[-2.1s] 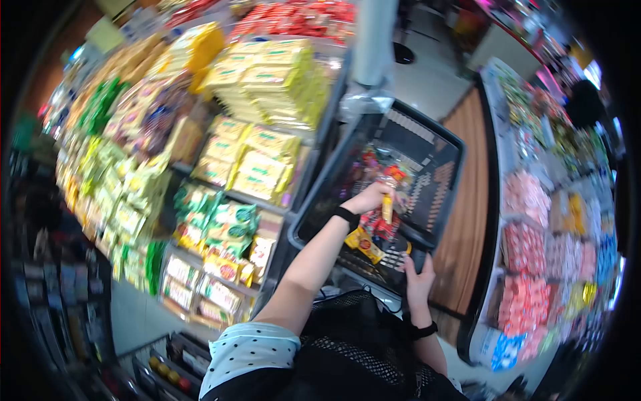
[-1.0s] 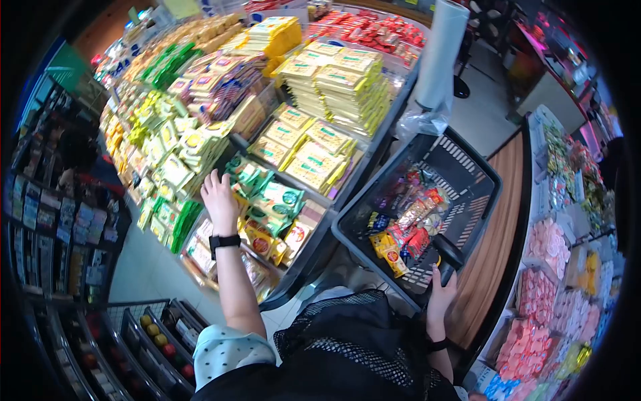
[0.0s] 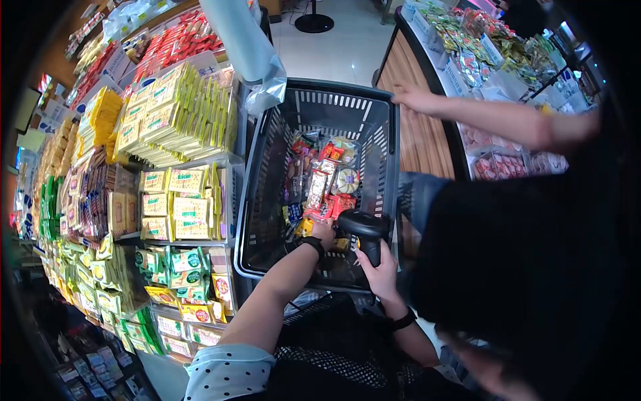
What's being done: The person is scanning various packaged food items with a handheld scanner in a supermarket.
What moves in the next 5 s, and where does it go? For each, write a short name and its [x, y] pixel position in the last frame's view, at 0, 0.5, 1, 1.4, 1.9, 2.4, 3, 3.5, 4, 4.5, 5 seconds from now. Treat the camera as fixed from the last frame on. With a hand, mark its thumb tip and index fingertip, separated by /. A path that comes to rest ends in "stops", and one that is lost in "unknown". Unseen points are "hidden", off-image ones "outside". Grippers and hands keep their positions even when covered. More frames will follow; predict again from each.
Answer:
dark gray shopping basket: [320, 185] [314, 185] [316, 187] [304, 192] [322, 209] [315, 218] [315, 208] [317, 195] [314, 191] [315, 195] [312, 186]
black handheld barcode scanner: [365, 230] [369, 225] [368, 233] [362, 235] [373, 238] [375, 238] [373, 234] [374, 233] [367, 240] [373, 235] [378, 225]
yellow and white snack packet: [306, 229] [334, 194] [328, 196] [329, 203] [278, 301] [199, 326] [191, 315] stops
left hand: [333, 236]/[331, 232] [314, 186]/[317, 177] [314, 177]/[343, 190] [327, 192]/[343, 192] [273, 304]/[248, 296] [198, 321]/[185, 324] [203, 276]/[190, 269] [331, 208]/[307, 195] [315, 196]/[302, 190] [273, 172]/[272, 172] [268, 240]/[238, 214]
right hand: [358, 249]/[370, 233] [362, 244]/[369, 229] [362, 251]/[366, 240] [355, 255]/[361, 241] [367, 257]/[369, 247] [368, 257]/[369, 246] [367, 253]/[369, 244] [366, 253]/[370, 242] [359, 259]/[364, 248] [363, 258]/[367, 246] [369, 244]/[372, 234]

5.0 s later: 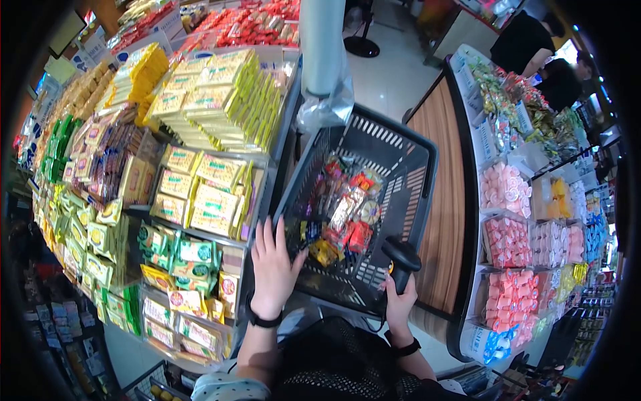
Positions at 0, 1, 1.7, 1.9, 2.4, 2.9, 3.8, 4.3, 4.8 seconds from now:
dark gray shopping basket: [356, 209] [359, 184] [403, 127] [404, 126] [399, 122] [393, 116] [400, 62] [395, 61] [389, 53]
black handheld barcode scanner: [402, 259] [416, 234] [449, 165] [446, 170] [446, 167] [443, 154] [442, 84] [441, 85] [433, 73]
left hand: [300, 250]/[279, 217] [315, 211]/[301, 200] [365, 165]/[358, 160] [361, 167]/[357, 160] [361, 166]/[355, 160] [364, 154]/[356, 148] [374, 85]/[369, 83] [372, 84]/[368, 82] [366, 73]/[361, 72]
right hand: [390, 275]/[394, 266] [406, 245]/[410, 242] [444, 176]/[445, 176] [443, 180]/[445, 176] [441, 179]/[445, 174] [439, 164]/[441, 163] [441, 89]/[440, 88] [438, 91]/[439, 90] [431, 79]/[432, 79]

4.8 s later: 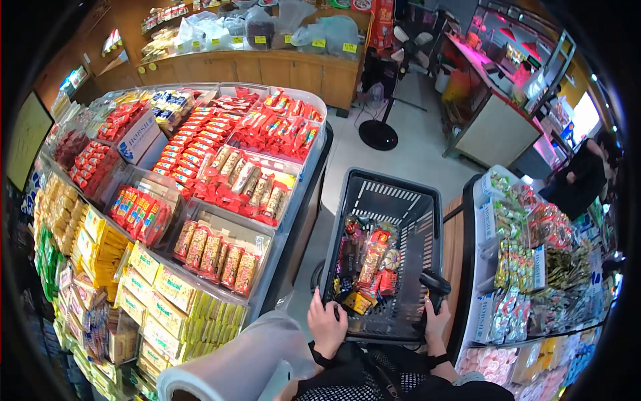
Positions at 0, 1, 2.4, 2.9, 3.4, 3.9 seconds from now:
dark gray shopping basket: [383, 259] [384, 175] [374, 171] [376, 177] [370, 188] [370, 198]
black handheld barcode scanner: [435, 286] [415, 197] [416, 196] [414, 200] [425, 202] [426, 206]
nut bar in clear and red wrapper: [370, 266] [370, 266] [378, 190] [388, 198] [329, 176] [219, 250]
left hand: [339, 306]/[333, 303] [345, 218]/[341, 215] [368, 178]/[381, 182] [382, 181]/[389, 186] [335, 191]/[319, 163] [230, 254]/[217, 238]
right hand: [427, 298]/[429, 295] [416, 207]/[418, 203] [415, 206]/[421, 201] [413, 212]/[420, 204] [422, 215]/[422, 208] [424, 218]/[423, 215]

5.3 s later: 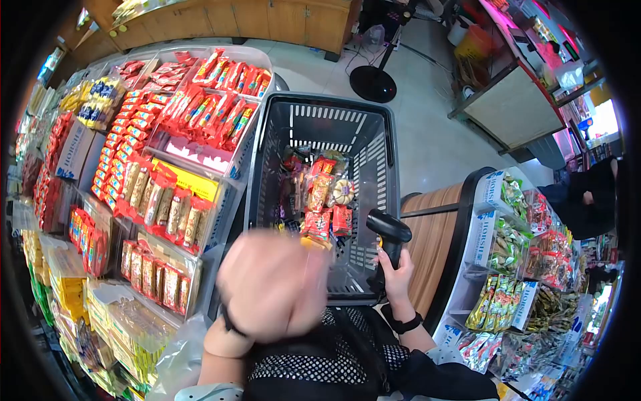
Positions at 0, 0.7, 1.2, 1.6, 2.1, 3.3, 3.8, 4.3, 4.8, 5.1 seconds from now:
dark gray shopping basket: [325, 198] [330, 191] [330, 192] [321, 204] [318, 224] [310, 227] [311, 214] [320, 211] [318, 199] [321, 198]
black handheld barcode scanner: [389, 231] [388, 229] [392, 229] [365, 246] [392, 248] [389, 250] [385, 241] [384, 239] [378, 237] [374, 239]
nut bar in clear and red wrapper: [319, 192] [314, 181] [342, 192] [338, 211] [244, 250] [170, 287] stops
left hand: [323, 267]/[321, 249] [318, 196]/[319, 174] [338, 199]/[341, 182] [330, 239]/[334, 206] [232, 287]/[222, 252] [157, 308]/[151, 305] [178, 286]/[169, 305] [263, 239]/[257, 230] [321, 234]/[308, 225] [326, 238]/[315, 229]
right hand: [380, 249]/[385, 239] [382, 247]/[389, 237] [383, 247]/[388, 238] [363, 267]/[375, 248] [381, 268]/[389, 252] [379, 268]/[384, 255] [376, 261]/[382, 248] [375, 259]/[381, 247] [370, 257]/[380, 246] [369, 259]/[380, 245]

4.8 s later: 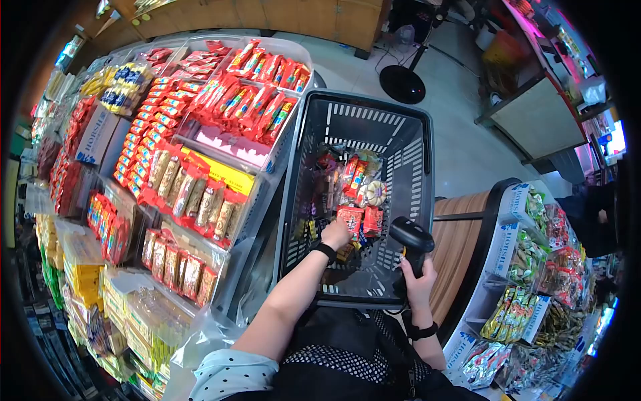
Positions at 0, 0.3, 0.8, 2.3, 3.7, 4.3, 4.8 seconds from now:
dark gray shopping basket: [357, 198] [359, 198] [357, 198] [368, 191] [360, 203] [363, 192] [363, 191]
slim red snack pack: [349, 171] [349, 171] [349, 171] [347, 167] [291, 174] [266, 63] [270, 61]
left hand: [353, 232]/[339, 223] [357, 237]/[346, 227] [329, 230]/[326, 209] [365, 188]/[356, 172] [287, 171]/[296, 175] [274, 74]/[261, 72] [314, 60]/[302, 43]

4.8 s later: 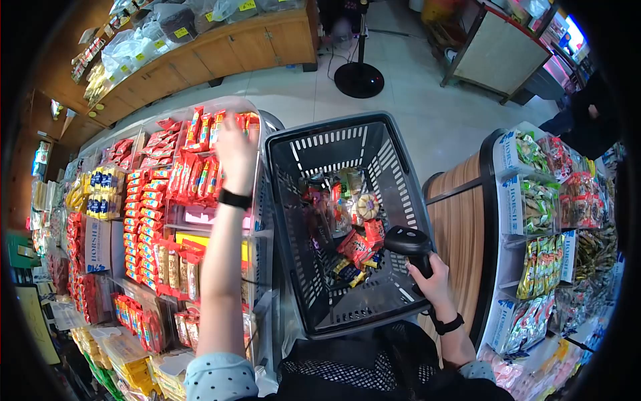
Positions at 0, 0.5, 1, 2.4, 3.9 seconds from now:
dark gray shopping basket: [351, 226] [350, 224] [351, 224] [353, 230] [333, 218]
slim red snack pack: [337, 193] [340, 192] [341, 209] [202, 142] [196, 136]
left hand: [253, 123]/[234, 111] [345, 205]/[340, 187] [361, 235]/[355, 214] [212, 156]/[197, 141] [293, 283]/[275, 263]

